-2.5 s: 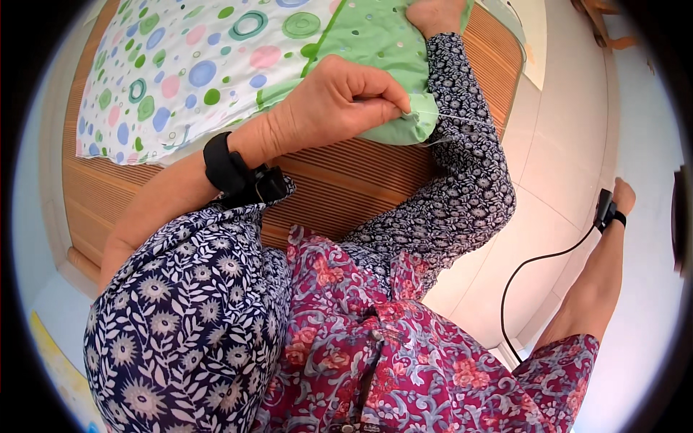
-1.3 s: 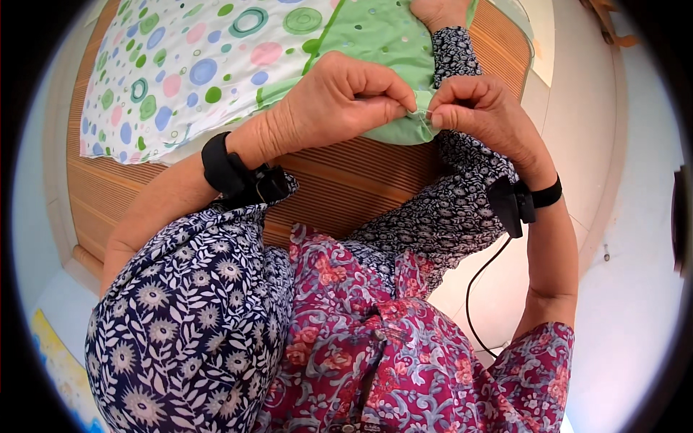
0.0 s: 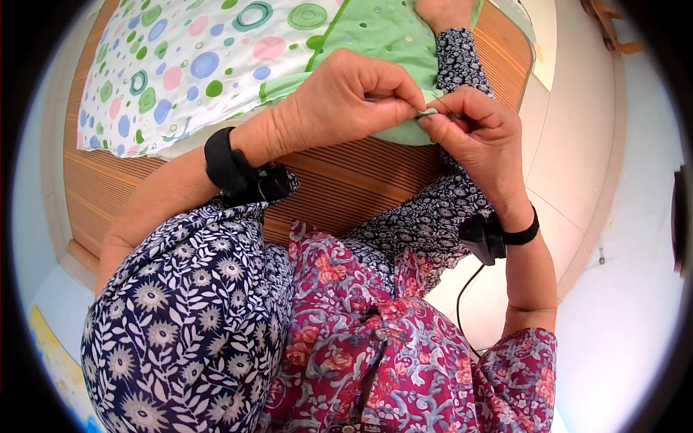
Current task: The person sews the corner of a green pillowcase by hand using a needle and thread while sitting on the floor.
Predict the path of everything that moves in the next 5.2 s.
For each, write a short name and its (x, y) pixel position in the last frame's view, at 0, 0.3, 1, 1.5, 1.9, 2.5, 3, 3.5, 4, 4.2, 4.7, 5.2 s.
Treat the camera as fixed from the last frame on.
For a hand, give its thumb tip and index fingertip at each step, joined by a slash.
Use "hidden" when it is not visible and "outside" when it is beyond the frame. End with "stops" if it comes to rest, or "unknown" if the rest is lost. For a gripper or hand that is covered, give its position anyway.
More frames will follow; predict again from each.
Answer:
sewing needle with white thread: (444, 109) (445, 117) (448, 129) (448, 131) (446, 119) (445, 127) (443, 131) (440, 131) (437, 132) (433, 133) (420, 139) (414, 109)
left hand: (409, 111)/(416, 104) (407, 114)/(415, 102) (415, 123)/(421, 111) (409, 116)/(418, 110) (408, 122)/(417, 115) (407, 127)/(416, 118) (405, 128)/(416, 122) (405, 129)/(416, 123) (405, 129)/(417, 124) (406, 128)/(418, 126) (410, 131)/(418, 127) (409, 98)/(411, 95)
right hand: (423, 123)/(432, 112) (428, 126)/(441, 127) (423, 136)/(432, 140) (440, 142)/(447, 120) (459, 120)/(464, 114) (461, 133)/(462, 124) (458, 137)/(460, 127) (456, 136)/(458, 125) (455, 135)/(457, 126) (452, 132)/(453, 124) (435, 132)/(438, 125) (441, 102)/(452, 82)

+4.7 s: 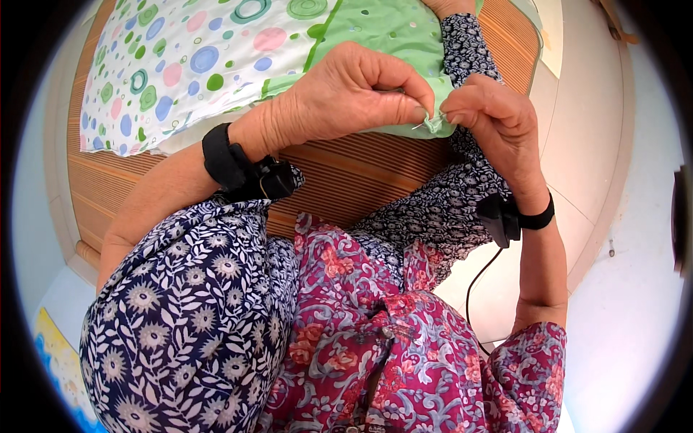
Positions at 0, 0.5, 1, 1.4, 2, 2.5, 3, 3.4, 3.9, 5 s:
sewing needle with white thread: (427, 123) (419, 92) (416, 77) (521, 161) (567, 318) (464, 128) (503, 197) (445, 142) (539, 246) (525, 303)
left hand: (416, 115)/(424, 110) (414, 80)/(416, 77) (412, 71)/(412, 69) (404, 42)/(402, 42) (408, 46)/(407, 45) (406, 51)/(409, 47) (407, 51)/(409, 48) (408, 53)/(411, 50) stops
right hand: (443, 115)/(445, 108) (447, 83)/(458, 60) (412, 91)/(419, 82) (533, 155)/(521, 148) (569, 314)/(568, 309) (444, 139)/(465, 120) (500, 203)/(506, 205) (431, 163)/(442, 138) (543, 249)/(537, 254) (530, 295)/(524, 298)

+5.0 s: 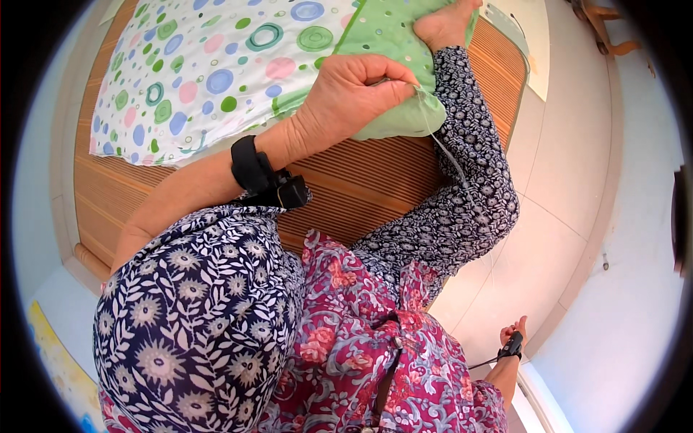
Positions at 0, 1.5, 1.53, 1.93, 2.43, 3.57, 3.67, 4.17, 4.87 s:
green and white dotted pillowcase: (280, 68) (284, 68) (283, 68) (282, 65) (248, 53) (249, 47) (250, 49) (265, 58) (281, 66)
sewing needle with white thread: (520, 323) (437, 130) (436, 130) (502, 121) hidden hidden hidden hidden (445, 120)
left hand: (407, 89)/(411, 87) (409, 120)/(413, 112) (409, 119)/(414, 111) (405, 104)/(407, 101) (413, 110)/(412, 108) (411, 114)/(412, 113) (412, 115)/(413, 113) (409, 111)/(412, 110) (406, 107)/(412, 103)
right hand: (525, 314)/(519, 318) (433, 117)/(429, 119) (433, 117)/(429, 119) (516, 121)/(507, 125) (499, 236)/(513, 234) (416, 119)/(423, 131) (427, 123)/(430, 135) unknown

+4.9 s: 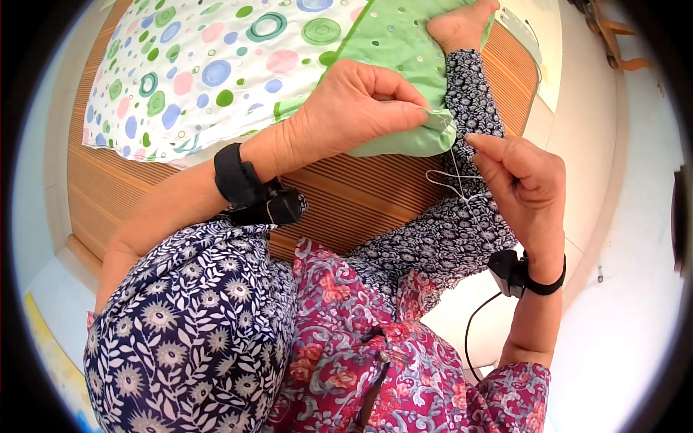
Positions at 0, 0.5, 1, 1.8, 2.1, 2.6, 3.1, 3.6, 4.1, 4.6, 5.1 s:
sewing needle with white thread: (459, 133) (460, 132) (458, 132) (450, 127) (449, 123) (447, 123) (453, 120) (445, 120) (439, 125) (438, 132) (444, 127)
left hand: (418, 116)/(424, 111) (418, 115)/(424, 110) (417, 118)/(424, 111) (410, 120)/(421, 112) (406, 114)/(415, 108) (408, 116)/(418, 110) (410, 110)/(416, 104) (413, 117)/(423, 113) (417, 123)/(424, 117) (423, 131)/(426, 124) (416, 118)/(422, 117)
right hand: (478, 156)/(475, 141) (480, 154)/(476, 139) (479, 153)/(477, 139) (476, 151)/(475, 139) (473, 148)/(471, 135) (471, 145)/(469, 136) (477, 131)/(473, 122) (475, 122)/(470, 115) (464, 127)/(461, 121) (457, 134)/(453, 130) (468, 137)/(464, 131)

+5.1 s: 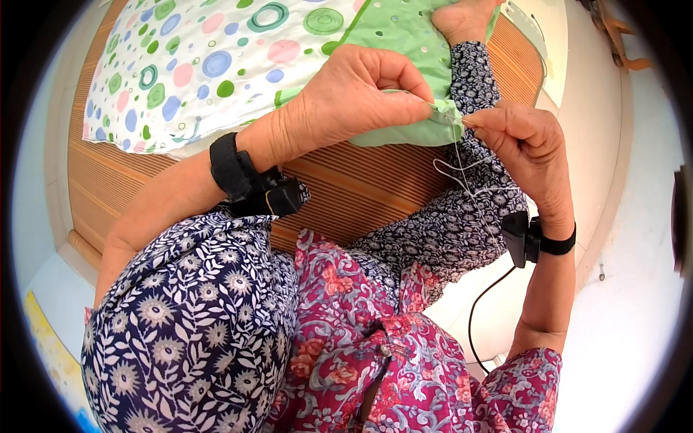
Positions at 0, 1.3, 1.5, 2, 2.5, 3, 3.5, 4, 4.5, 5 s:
green and white dotted pillowcase: (284, 51) (282, 47) (282, 47) (284, 51) (284, 57) (282, 59) (281, 60) (279, 64) (279, 67) (280, 70)
sewing needle with white thread: (450, 118) (438, 95) (439, 98) (445, 109) (431, 119) (426, 121) (426, 125) (426, 133) (424, 139) (423, 143)
left hand: (422, 108)/(428, 107) (413, 94)/(416, 89) (415, 99)/(417, 94) (413, 107)/(419, 98) (410, 117)/(418, 116) (407, 118)/(413, 117) (409, 126)/(417, 123) (409, 134)/(416, 132) (408, 139)/(415, 140) (407, 143)/(416, 142)
right hand: (475, 128)/(471, 122) (457, 113)/(456, 106) (455, 114)/(454, 106) (469, 125)/(459, 117) (465, 144)/(441, 132) (461, 145)/(435, 133) (464, 153)/(436, 139) (464, 162)/(431, 146) (464, 169)/(431, 152) (464, 172)/(429, 155)

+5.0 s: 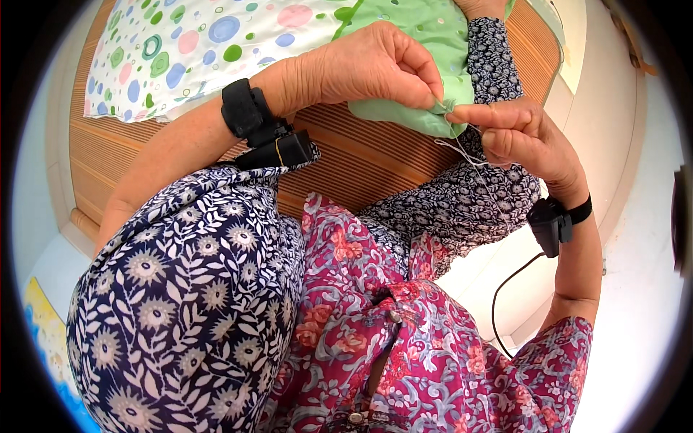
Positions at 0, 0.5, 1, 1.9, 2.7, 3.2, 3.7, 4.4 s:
green and white dotted pillowcase: (296, 24) (293, 26) (291, 29) (286, 24) (276, 20) (282, 16) outside (293, 2)
sewing needle with white thread: (444, 106) (442, 108) (443, 113) (443, 91) (439, 79) (453, 190) (573, 267) (552, 348)
left hand: (428, 104)/(437, 104) (425, 104)/(437, 104) (421, 111)/(432, 109) (431, 94)/(434, 95) (439, 75)/(433, 76) (430, 62)/(432, 64) (438, 38)/(444, 38) (426, 29)/(433, 26)
right hand: (485, 138)/(450, 118) (477, 137)/(446, 118) (464, 130)/(443, 117) (430, 108)/(442, 79) (445, 106)/(444, 100) (430, 185)/(443, 165) (542, 266)/(522, 259) (555, 347)/(552, 349)

